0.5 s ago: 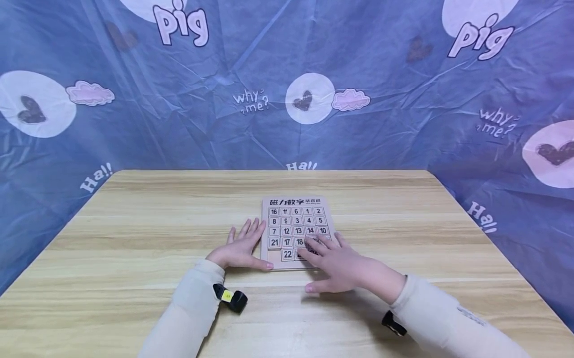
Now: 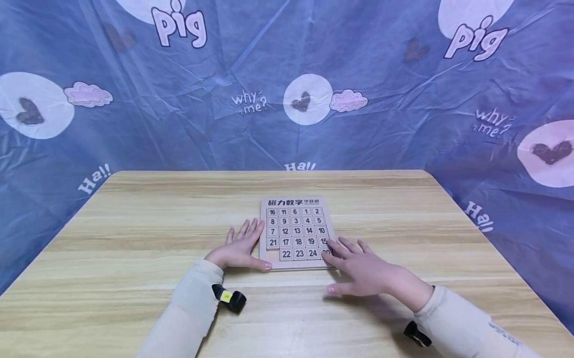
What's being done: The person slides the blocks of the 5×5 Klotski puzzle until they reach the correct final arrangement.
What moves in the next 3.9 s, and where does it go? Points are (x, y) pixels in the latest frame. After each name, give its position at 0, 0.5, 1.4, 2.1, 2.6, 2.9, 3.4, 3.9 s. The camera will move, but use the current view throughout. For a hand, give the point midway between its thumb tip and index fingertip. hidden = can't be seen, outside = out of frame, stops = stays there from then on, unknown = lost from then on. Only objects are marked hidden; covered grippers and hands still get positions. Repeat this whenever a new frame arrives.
number 22 tile: (286, 254) (274, 254) stops
number 23 tile: (300, 254) (288, 254) (284, 254) stops
number 24 tile: (313, 254) (302, 253) (297, 253) stops
number 20 tile: (326, 253) (316, 253) (310, 253) stops
right hand: (329, 275) (319, 275) (318, 235) unknown

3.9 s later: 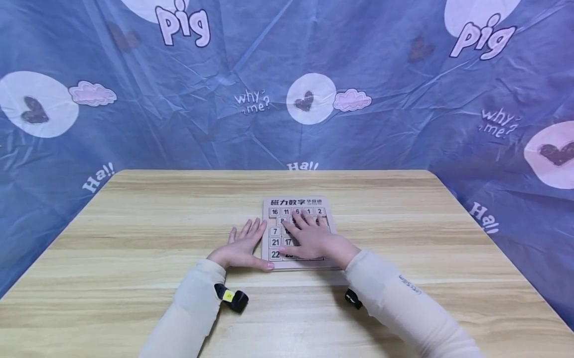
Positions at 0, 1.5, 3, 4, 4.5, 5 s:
number 22 tile: (275, 255) hidden (275, 242) stops
number 15 tile: (329, 253) (329, 253) (328, 253) (316, 253) stops
number 10 tile: (325, 235) (325, 235) (325, 235) hidden hidden (329, 251)

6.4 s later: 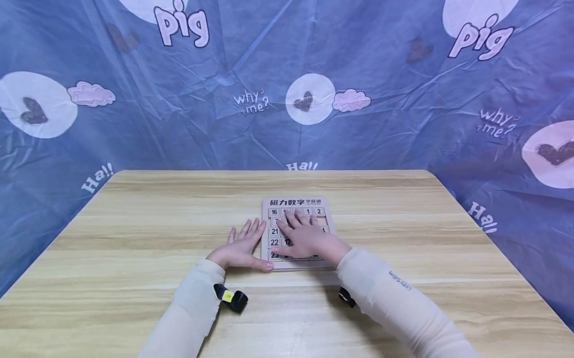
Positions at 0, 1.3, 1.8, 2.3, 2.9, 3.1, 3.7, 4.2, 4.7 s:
number 23 tile: (274, 255) (274, 255) hidden hidden (274, 242) stops
number 24 tile: (289, 254) (289, 254) (289, 254) (289, 254) (289, 254) (289, 254) (278, 255) stops
number 20 tile: (303, 253) (303, 253) (303, 253) (303, 253) (303, 253) (303, 253) (291, 256) (296, 255) (296, 255)
right hand: (278, 236) (281, 262) unknown

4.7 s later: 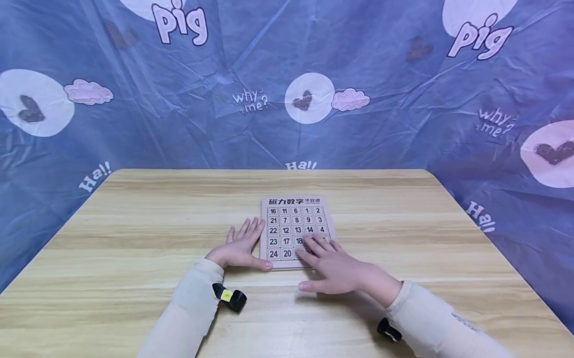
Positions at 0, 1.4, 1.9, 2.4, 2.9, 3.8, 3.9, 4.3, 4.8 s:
number 22 tile: (274, 231) (274, 231) (274, 231) (273, 231) (273, 239) stops
number 23 tile: (274, 242) (274, 242) (274, 242) (274, 243) (273, 251) stops
number 24 tile: (274, 254) hidden (287, 254) stops

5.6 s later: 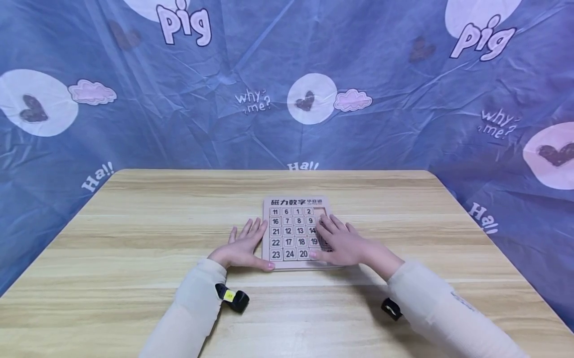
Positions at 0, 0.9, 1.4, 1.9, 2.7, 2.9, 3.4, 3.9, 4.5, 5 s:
number 23 tile: (276, 255) (276, 255) (276, 255) (276, 255) (284, 255) (286, 254) stops

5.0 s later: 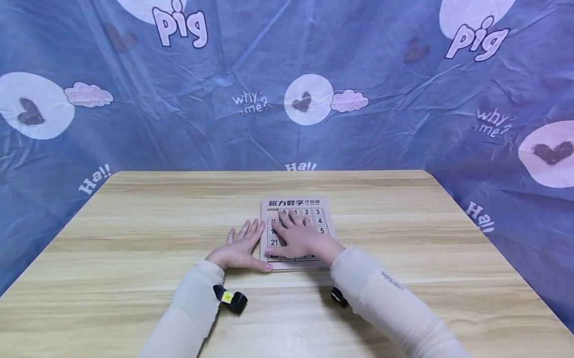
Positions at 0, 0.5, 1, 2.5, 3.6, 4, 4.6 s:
number 15 tile: (318, 254) (318, 254) (318, 254) hidden (325, 245) stops

